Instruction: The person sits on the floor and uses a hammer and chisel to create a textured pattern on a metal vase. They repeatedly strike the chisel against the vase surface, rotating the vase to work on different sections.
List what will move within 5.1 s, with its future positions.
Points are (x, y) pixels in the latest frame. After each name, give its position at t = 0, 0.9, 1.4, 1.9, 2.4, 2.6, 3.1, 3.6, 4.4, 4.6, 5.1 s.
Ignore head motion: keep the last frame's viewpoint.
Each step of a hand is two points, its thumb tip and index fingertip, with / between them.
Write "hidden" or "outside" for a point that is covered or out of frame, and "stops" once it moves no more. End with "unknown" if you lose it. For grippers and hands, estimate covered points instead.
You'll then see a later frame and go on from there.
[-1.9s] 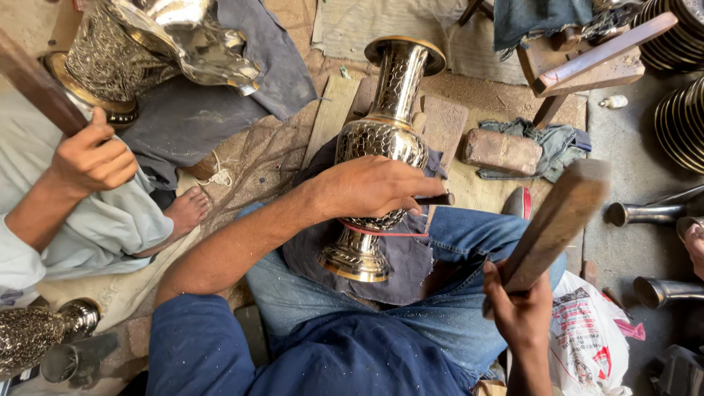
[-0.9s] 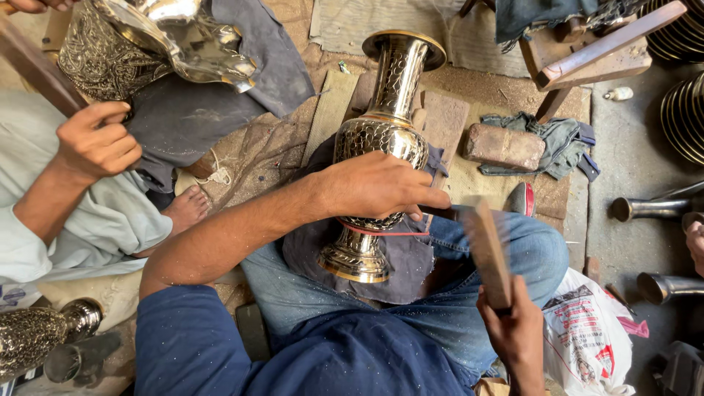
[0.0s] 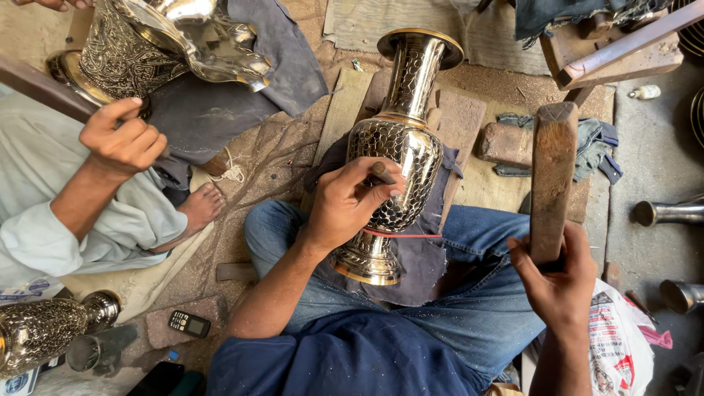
wooden striking stick: (551, 192) (566, 186) (624, 216) (603, 165) (527, 189) (539, 168) (493, 173) (500, 179) (526, 220) (519, 225) (605, 177)
small metal chisel: (382, 175) (429, 182) (438, 184) (443, 181) (444, 179) (438, 177) (437, 178) (441, 179) (447, 179) (443, 186) (426, 172)
left hand: (395, 187)/(394, 167) (437, 200)/(444, 174) (436, 199)/(446, 169) (434, 198)/(446, 167) (438, 198)/(452, 164) (436, 193)/(448, 161) (434, 195)/(451, 163) (433, 196)/(447, 166) (432, 196)/(452, 168) (435, 186)/(462, 165) (426, 190)/(432, 157)
right hand: (513, 246)/(542, 227) (514, 242)/(543, 221) (544, 221)/(567, 200) (533, 218)/(560, 202) (521, 233)/(544, 218) (536, 223)/(567, 205) (525, 218)/(539, 201) (521, 235)/(539, 212) (532, 273)/(556, 260) (533, 273)/(555, 261) (550, 223)/(585, 216)

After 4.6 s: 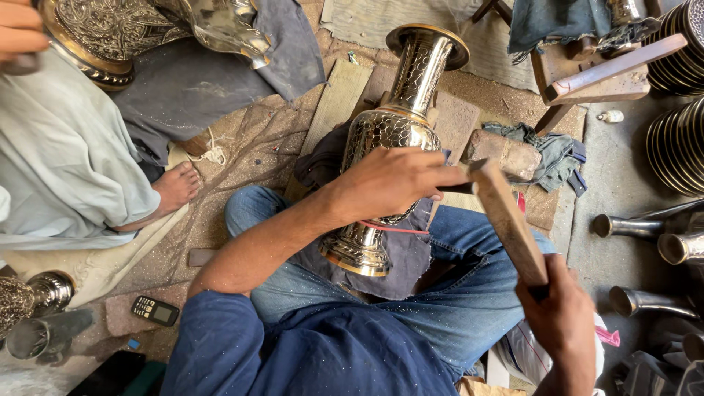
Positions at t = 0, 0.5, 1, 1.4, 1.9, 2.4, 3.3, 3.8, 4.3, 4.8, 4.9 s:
wooden striking stick: (512, 231) (605, 193) (549, 209) (588, 190) (551, 181) (626, 165) (518, 147) (511, 158) (616, 118) (546, 128) (503, 184)
small metal chisel: (453, 187) (439, 172) (441, 174) (430, 158) (426, 158) (436, 167) (414, 160) (408, 170) (413, 167) (419, 163) (419, 164)
left hand: (444, 187)/(476, 168) (437, 189)/(446, 158) (436, 190)/(447, 159) (429, 180)/(442, 141) (433, 182)/(436, 154) (436, 185)/(442, 154) (424, 176)/(424, 152) (422, 178)/(418, 162) (420, 179)/(420, 155) (425, 179)/(423, 155) (426, 176)/(426, 158)
right hand: (521, 278)/(542, 268) (549, 233)/(581, 228) (544, 257)/(575, 251) (549, 248)/(578, 245) (528, 238)/(557, 228) (521, 202)/(537, 201) (527, 207)/(559, 190) (563, 201)/(574, 166) (509, 192)/(528, 176) (519, 186)/(569, 170) (518, 198)/(539, 191)

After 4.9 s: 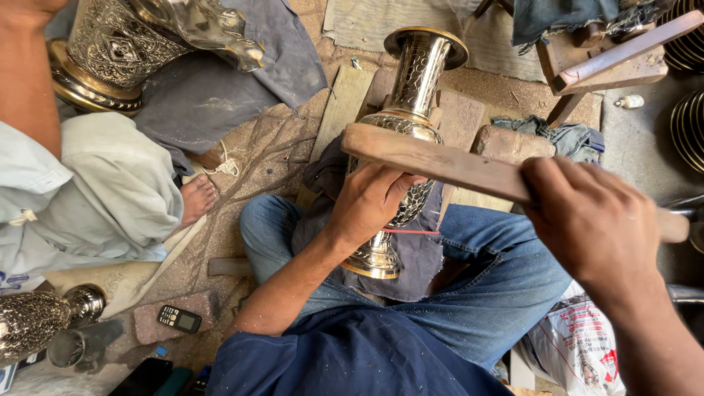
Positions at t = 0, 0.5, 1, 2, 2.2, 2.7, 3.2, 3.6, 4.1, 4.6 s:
wooden striking stick: (500, 179) (517, 180) (523, 199) (571, 140) (547, 152) (537, 153) (511, 194) (528, 131) (488, 158) (485, 178)
small metal chisel: (413, 165) (416, 169) (420, 170) (406, 167) (400, 176) (398, 181) (398, 189) (402, 182) (403, 180) (401, 187)
left hand: (420, 177)/(418, 159) (425, 177)/(418, 155) (428, 178)/(422, 160) (412, 187)/(413, 154) (408, 192)/(410, 168) (409, 195)/(408, 173) stops
right hand: (517, 193)/(537, 185) (544, 211)/(562, 178) (553, 238)/(571, 211) (540, 211)/(572, 207) (541, 211)/(574, 192) (514, 207)/(544, 170) (529, 210)/(540, 194) (518, 198)/(559, 169) (520, 196)/(535, 148) (506, 208)/(524, 174)

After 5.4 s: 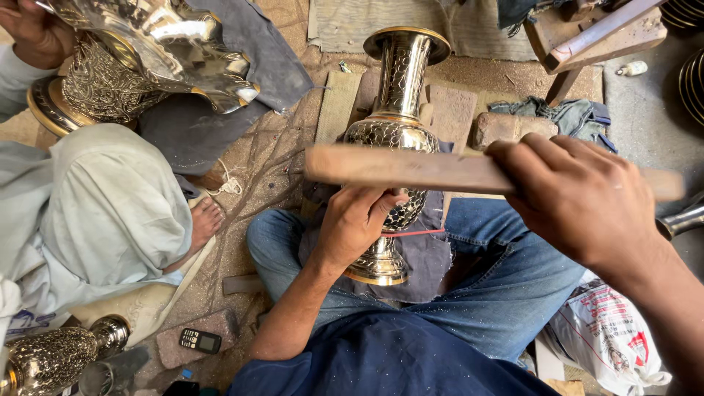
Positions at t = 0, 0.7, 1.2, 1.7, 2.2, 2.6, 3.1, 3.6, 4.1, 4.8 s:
wooden striking stick: (489, 175) (457, 177) (480, 176) (513, 105) (528, 133) (474, 202) (474, 199) (473, 206) (491, 189) (601, 167)
small metal chisel: (395, 192) (394, 190) (392, 187) (395, 186) (398, 190) hidden hidden hidden (405, 196) (413, 195)
left hand: (404, 195)/(402, 180) (401, 193)/(396, 180) (401, 195)/(393, 178) (401, 200)/(403, 171) (403, 206)/(403, 178) (400, 200)/(402, 184) (403, 205)/(408, 186) (398, 207)/(402, 191) (403, 210)/(410, 184) (407, 212)/(416, 183)
right hand: (502, 190)/(505, 166) (495, 208)/(502, 179) (514, 183)/(517, 173) (495, 197)/(513, 165) (492, 210)/(501, 196) (510, 215)/(513, 194) (520, 208)/(516, 190) (518, 209)/(518, 199) (512, 226)/(534, 184) (519, 205)/(528, 192)

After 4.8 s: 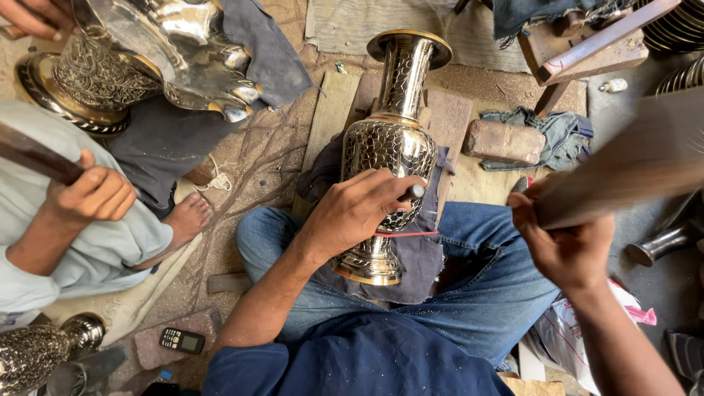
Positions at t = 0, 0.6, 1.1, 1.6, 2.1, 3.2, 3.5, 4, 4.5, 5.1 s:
engraved brass vase: (388, 155) (388, 155) (388, 155) (388, 155) (388, 155) (399, 200) (399, 186) (409, 173) (389, 176) (389, 176)
wooden striking stick: (621, 165) (485, 214) (481, 259) (368, 296) (368, 296) (368, 296) (368, 296) (407, 299) (438, 301) (533, 218)
small metal chisel: (410, 194) (323, 196) (257, 198) (325, 255) (326, 257) (326, 282) (290, 218) (285, 204) (279, 187) (377, 196)
dark grey padding cloth: (373, 236) (373, 236) (373, 236) (373, 236) (373, 236) (373, 236) (373, 236) (368, 217) (368, 223) (368, 223)
left hand: (404, 211)/(414, 182) (413, 211)/(414, 191) (270, 204)/(264, 186) (346, 262)/(336, 237) (338, 262)/(335, 248) (326, 289)/(331, 269) (302, 223)/(302, 216) (321, 181)/(339, 188) (289, 190)/(282, 172) (396, 205)/(390, 188)
right hand: (513, 206)/(523, 193) (524, 251)/(538, 225) (475, 276)/(488, 267) (409, 285)/(411, 257) (405, 281)/(404, 267) (402, 313)/(399, 291) (452, 241)/(459, 221) (454, 207)/(446, 199) (450, 279)/(459, 246) (559, 262)/(561, 223)

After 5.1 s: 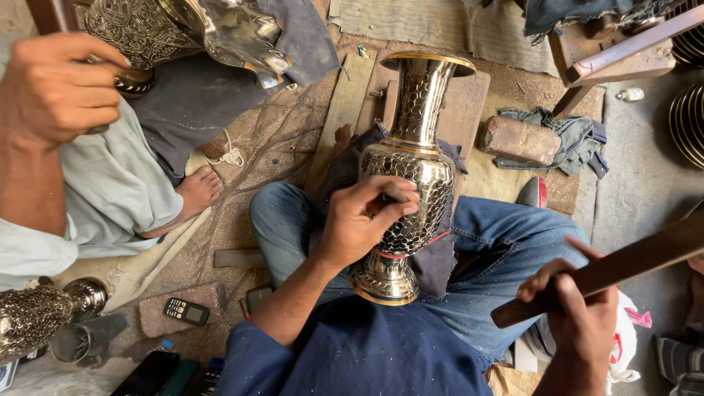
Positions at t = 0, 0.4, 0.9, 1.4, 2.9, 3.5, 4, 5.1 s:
wooden striking stick: (611, 270) (550, 185) (518, 168) (512, 172) hidden (532, 162) (527, 171) hidden
small metal chisel: (393, 195) (393, 209) hidden hidden (398, 200) hidden hidden (420, 191)
left hand: (411, 206)/(408, 189) (415, 208)/(408, 196) (412, 199)/(406, 177) (415, 195)/(415, 171) (414, 204)/(411, 185) (409, 206)/(406, 193) (418, 205)/(415, 184) (423, 211)/(427, 182)
right hand: (562, 280)/(568, 242) (556, 245)/(567, 189) (565, 244)/(554, 202) (577, 248)/(570, 195) (530, 237)/(543, 183) (540, 241)/(559, 216) (573, 227)/(576, 197) (527, 216)/(550, 192)

